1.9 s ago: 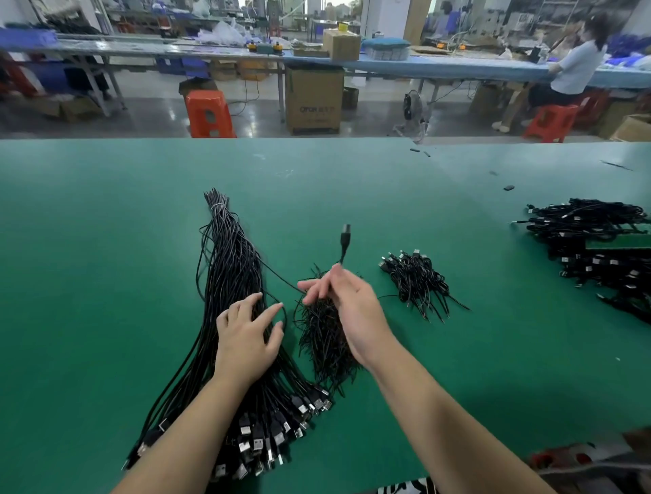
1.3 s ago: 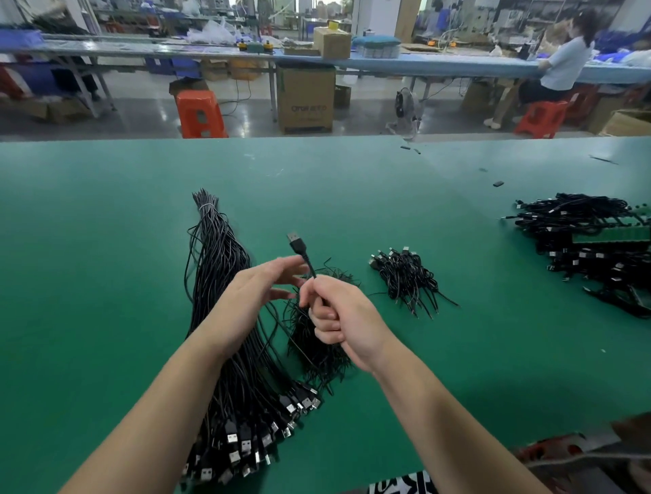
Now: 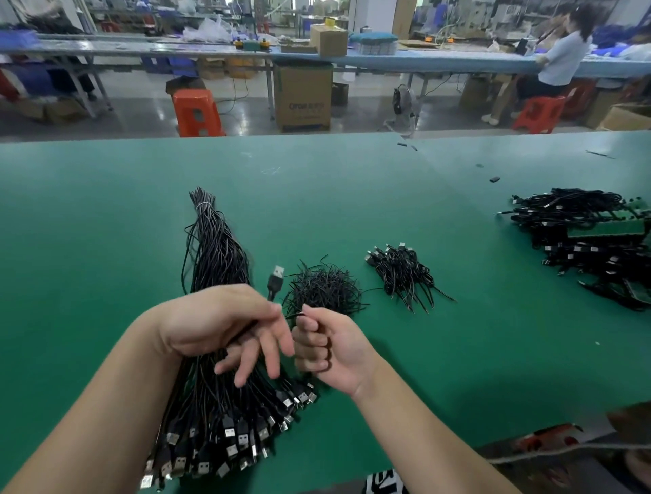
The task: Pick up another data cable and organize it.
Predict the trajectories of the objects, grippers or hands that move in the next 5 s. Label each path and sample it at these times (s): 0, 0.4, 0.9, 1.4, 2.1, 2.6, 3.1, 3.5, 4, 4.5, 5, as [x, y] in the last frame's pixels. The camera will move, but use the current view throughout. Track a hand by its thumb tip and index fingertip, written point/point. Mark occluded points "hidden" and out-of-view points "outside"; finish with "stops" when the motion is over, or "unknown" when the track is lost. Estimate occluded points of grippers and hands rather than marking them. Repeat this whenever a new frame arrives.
black USB data cable: [273, 309] [287, 291] [265, 301] [271, 296] [276, 305] [266, 290] [294, 312] [302, 321] [304, 297] stops
left hand: [285, 311]/[289, 354] [284, 279]/[308, 294] [274, 281]/[286, 313] [260, 272]/[283, 278] [281, 295]/[291, 313] [271, 260]/[288, 271] [309, 285]/[324, 312] [315, 294]/[323, 326] [314, 286]/[304, 293] stops
right hand: [296, 309]/[310, 329] [298, 294]/[303, 318] [308, 293]/[316, 316] [287, 308]/[288, 331] [305, 291]/[304, 312] [288, 331]/[281, 351] [276, 340]/[290, 341] [287, 337]/[298, 326] [313, 313]/[309, 297] [295, 309]/[290, 303] [303, 304]/[303, 320]

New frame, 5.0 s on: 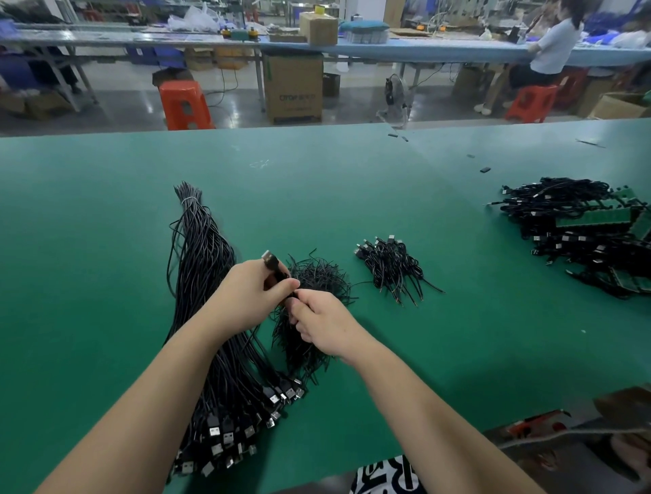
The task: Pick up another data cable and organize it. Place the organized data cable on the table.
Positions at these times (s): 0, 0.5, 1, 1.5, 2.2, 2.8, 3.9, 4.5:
black USB data cable: [292, 293] [330, 279] [320, 287] [318, 287] [318, 285] [321, 287] [285, 307] [305, 292]
black twist tie: hidden hidden hidden hidden hidden [288, 287] [290, 289] [303, 295]
left hand: [295, 279]/[289, 289] [265, 318]/[265, 322] [277, 308]/[270, 306] [251, 307]/[255, 312] [244, 297]/[245, 298] [279, 286]/[279, 285] [286, 283]/[288, 283] [294, 301]/[294, 298]
right hand: [288, 300]/[288, 316] [328, 280]/[321, 297] [317, 288]/[311, 306] [316, 289]/[312, 308] [315, 287]/[312, 307] [315, 289]/[304, 303] [284, 316]/[277, 289] [306, 291]/[306, 309]

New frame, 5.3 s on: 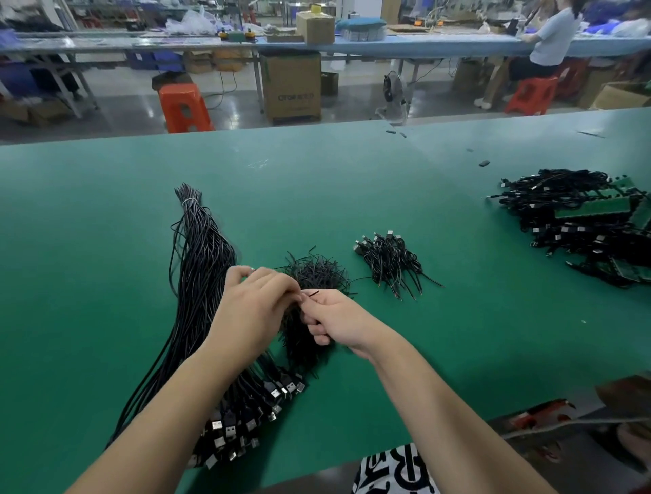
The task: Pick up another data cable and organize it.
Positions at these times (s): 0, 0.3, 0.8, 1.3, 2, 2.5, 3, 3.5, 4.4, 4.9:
black USB data cable: [301, 304] [295, 304] [302, 288] [301, 288] [302, 291] [301, 290] [303, 292] [299, 279] [301, 287] [294, 291]
black twist tie: [309, 294] [300, 299] [305, 289] [303, 291] [299, 287] [297, 287] [299, 291] [292, 285] [296, 286] [284, 284]
left hand: [295, 289]/[292, 295] [293, 291]/[296, 297] [305, 293]/[303, 290] [297, 300]/[295, 300] [291, 290]/[287, 289] [292, 291]/[289, 289] [293, 296]/[292, 294] [287, 286]/[284, 295] [290, 288]/[288, 291] [282, 285]/[283, 294]
right hand: [297, 295]/[298, 310] [291, 306]/[301, 325] [304, 297]/[305, 304] [305, 302]/[307, 304] [299, 285]/[290, 302] [297, 287]/[289, 293] [296, 294]/[293, 300] [292, 286]/[293, 282] [299, 282]/[292, 297] [298, 292]/[287, 285]

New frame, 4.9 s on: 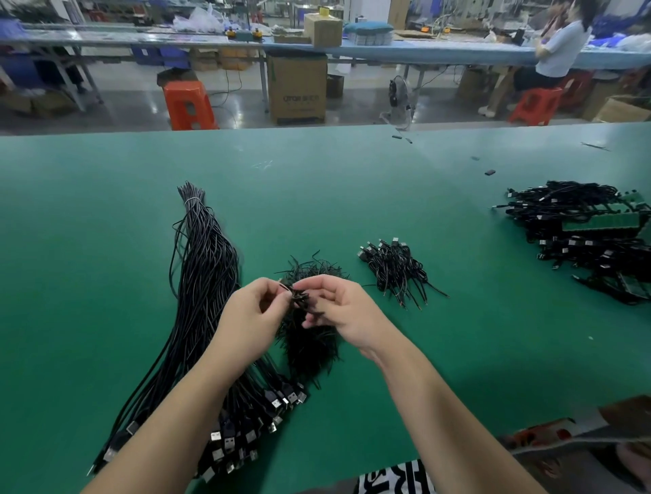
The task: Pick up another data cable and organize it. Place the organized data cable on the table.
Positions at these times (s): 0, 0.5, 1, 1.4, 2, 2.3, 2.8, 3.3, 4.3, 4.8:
black USB data cable: [300, 298] [303, 293] [305, 295] [301, 285] [300, 299] [303, 297] [316, 290] [418, 246] [403, 266] [403, 266]
left hand: [288, 292]/[288, 302] [294, 298]/[296, 298] [295, 288]/[295, 294] [289, 286]/[289, 296] [290, 299]/[289, 296] [290, 296]/[292, 294] [282, 296]/[267, 286] [229, 327]/[226, 316] [227, 318]/[231, 315] [214, 318]/[230, 312]
right hand: [304, 300]/[293, 293] [302, 288]/[297, 286] [301, 280]/[297, 283] [300, 294]/[297, 285] [296, 290]/[290, 294] [297, 295]/[295, 295] [313, 296]/[317, 288] [409, 236]/[417, 239] [315, 249]/[308, 251] [252, 347]/[250, 348]

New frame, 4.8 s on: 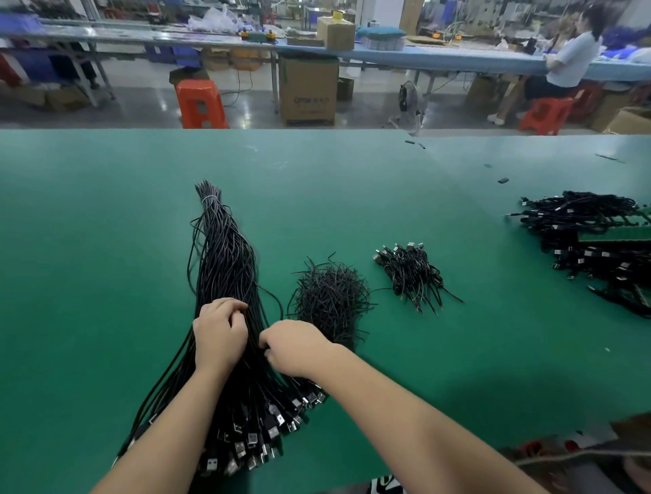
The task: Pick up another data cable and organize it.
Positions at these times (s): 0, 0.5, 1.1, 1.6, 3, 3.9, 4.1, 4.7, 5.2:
black USB data cable: hidden [250, 360] [267, 294] [283, 300] [349, 287] [298, 303] [296, 286] [294, 317] [287, 302]
left hand: [234, 316]/[249, 311] [230, 314]/[247, 310] [243, 305]/[255, 310] [252, 313]/[255, 302] [240, 301]/[256, 278] [312, 267]/[341, 278] [272, 230]/[315, 234] [298, 316]/[293, 348] [292, 257]/[316, 275]
right hand: [271, 346]/[269, 347] [249, 369]/[261, 376] [284, 305]/[267, 303] [333, 257]/[323, 283] [352, 247]/[330, 257] [303, 284]/[298, 310] [296, 295]/[306, 320] [304, 308]/[315, 324] [310, 313]/[325, 330]

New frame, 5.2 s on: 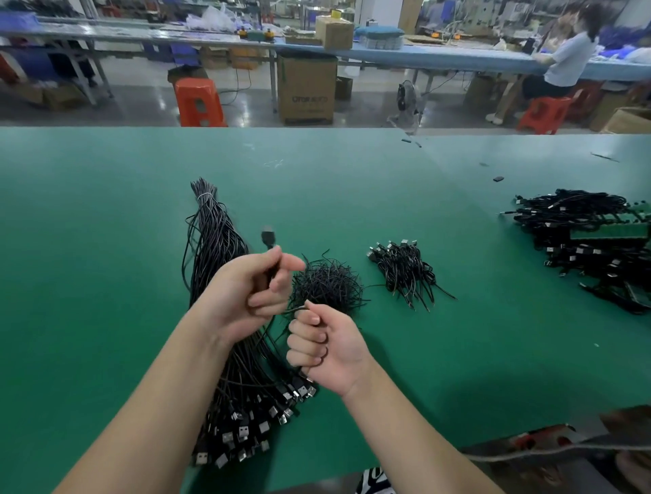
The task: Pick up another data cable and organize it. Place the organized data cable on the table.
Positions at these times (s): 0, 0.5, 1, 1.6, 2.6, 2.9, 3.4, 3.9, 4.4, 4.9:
black USB data cable: [277, 295] [293, 313] [263, 275] [290, 301] [290, 298] [297, 307] [297, 297] [301, 296] [329, 284] [332, 289]
left hand: [282, 251]/[304, 269] [295, 310]/[274, 332] [245, 236]/[269, 235] [294, 298]/[298, 325] [296, 257]/[305, 278] [312, 276]/[325, 301] [307, 275]/[277, 299] [303, 287]/[298, 294] [295, 291]/[295, 290] [284, 308]/[280, 305]
right hand: [300, 307]/[314, 323] [307, 308]/[313, 322] [298, 302]/[307, 321] [312, 281]/[311, 297] [277, 321]/[282, 305] [280, 323]/[283, 309] [299, 307]/[296, 307] [289, 304]/[286, 309] [325, 286]/[323, 304] [331, 292]/[326, 310]

